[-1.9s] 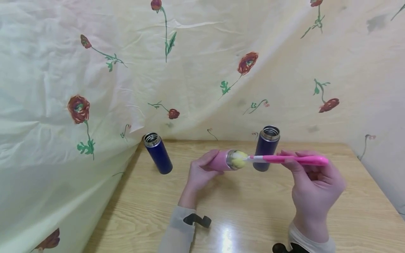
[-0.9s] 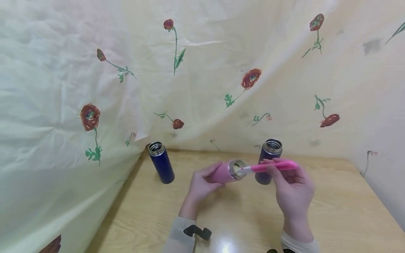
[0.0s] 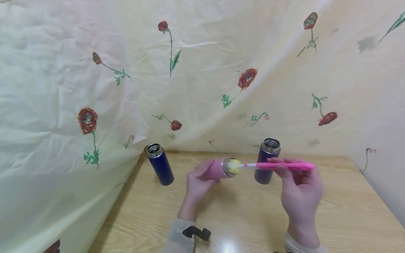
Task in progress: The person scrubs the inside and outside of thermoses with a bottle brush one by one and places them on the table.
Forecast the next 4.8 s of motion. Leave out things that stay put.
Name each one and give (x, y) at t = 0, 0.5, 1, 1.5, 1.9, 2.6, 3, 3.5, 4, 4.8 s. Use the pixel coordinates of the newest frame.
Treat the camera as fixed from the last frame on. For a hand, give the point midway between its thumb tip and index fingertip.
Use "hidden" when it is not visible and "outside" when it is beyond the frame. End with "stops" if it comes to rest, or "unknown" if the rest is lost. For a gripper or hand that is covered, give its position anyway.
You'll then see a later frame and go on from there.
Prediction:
pink thermos: (216, 169) (222, 172) (222, 171) (223, 171) (221, 170) (219, 170) (220, 173) (221, 176) stops
pink-handled bottle brush with yellow sponge head: (263, 166) (239, 170) (242, 169) (259, 167) (269, 167) (266, 165) (264, 167) (263, 169) (258, 170) (242, 174)
left hand: (222, 170) (229, 174) (228, 173) (228, 172) (226, 171) (224, 172) (225, 174) (226, 177) stops
right hand: (286, 162) (256, 166) (261, 166) (285, 162) (296, 163) (291, 162) (290, 165) (287, 167) (283, 168) (256, 170)

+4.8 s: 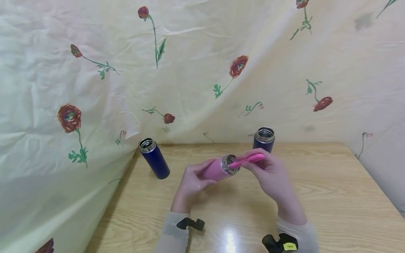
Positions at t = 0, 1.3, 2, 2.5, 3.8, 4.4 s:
pink thermos: (217, 170) (213, 168) (210, 167) (206, 166) (212, 171) (211, 169)
pink-handled bottle brush with yellow sponge head: (235, 165) (267, 161) (276, 161) (304, 151) (270, 153) (274, 151)
left hand: (223, 171) (218, 169) (216, 169) (211, 169) (216, 172) (215, 170)
right hand: (249, 161) (297, 152) (309, 152) (356, 153) (308, 147) (312, 147)

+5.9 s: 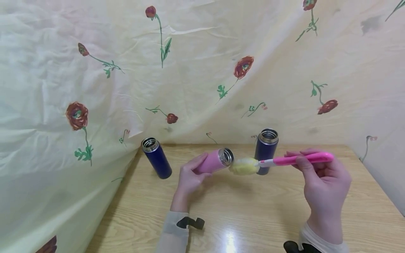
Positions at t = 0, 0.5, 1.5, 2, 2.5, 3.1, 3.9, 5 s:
pink thermos: (212, 162) (213, 163) (214, 169) (217, 169) (220, 172) (217, 169) (215, 165) (221, 172)
pink-handled bottle brush with yellow sponge head: (278, 162) (282, 167) (298, 145) (275, 154) (274, 153) (266, 158) (260, 171) (276, 155)
left hand: (216, 164) (216, 164) (219, 161) (219, 160) (223, 162) (220, 159) (217, 157) (224, 164)
right hand: (306, 154) (312, 158) (350, 153) (320, 158) (317, 157) (309, 158) (299, 158) (320, 156)

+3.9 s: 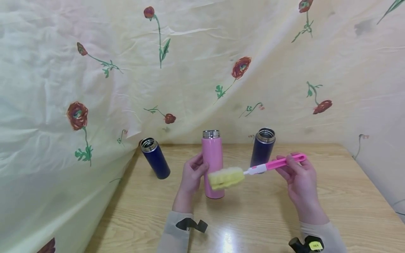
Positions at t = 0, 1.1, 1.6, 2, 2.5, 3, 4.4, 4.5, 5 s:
pink thermos: (213, 164) (220, 171) (223, 172) (224, 168) (224, 168) (218, 162) (224, 169) stops
pink-handled bottle brush with yellow sponge head: (258, 169) (273, 153) (275, 152) (277, 153) (276, 152) (262, 167) (278, 155) stops
left hand: (215, 156) (223, 163) (227, 164) (229, 162) (226, 159) (219, 154) (225, 159) stops
right hand: (296, 157) (316, 154) (319, 156) (321, 156) (319, 156) (301, 156) (322, 155) stops

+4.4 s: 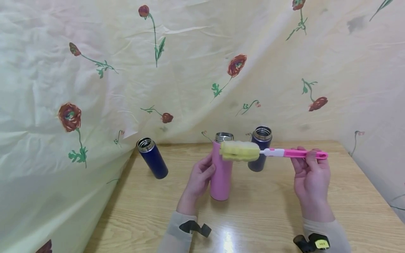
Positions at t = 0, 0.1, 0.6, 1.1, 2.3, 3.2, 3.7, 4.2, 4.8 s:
pink thermos: (221, 168) (221, 168) (220, 168) (222, 168) (214, 163) (221, 171) (224, 172) (222, 171) (222, 169)
pink-handled bottle brush with yellow sponge head: (275, 153) (273, 153) (274, 154) (275, 153) (260, 176) (275, 152) stops
right hand: (319, 152) (318, 152) (320, 153) (321, 153) (294, 155) (317, 151) (319, 153) (320, 153) (317, 152)

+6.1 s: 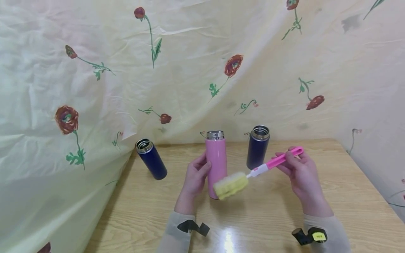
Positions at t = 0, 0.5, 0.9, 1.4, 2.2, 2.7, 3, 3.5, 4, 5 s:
pink-handled bottle brush with yellow sponge head: (259, 170) (271, 153) (274, 150) (273, 152) (273, 149) (266, 159) (264, 166) (261, 177) (265, 169) (276, 152)
left hand: (218, 156) (221, 158) (225, 161) (226, 161) (225, 160) (222, 158) (220, 157) (219, 155) (223, 158) (227, 162)
right hand: (293, 152) (313, 148) (318, 150) (317, 150) (315, 150) (306, 151) (301, 151) (293, 154) (301, 151) (319, 150)

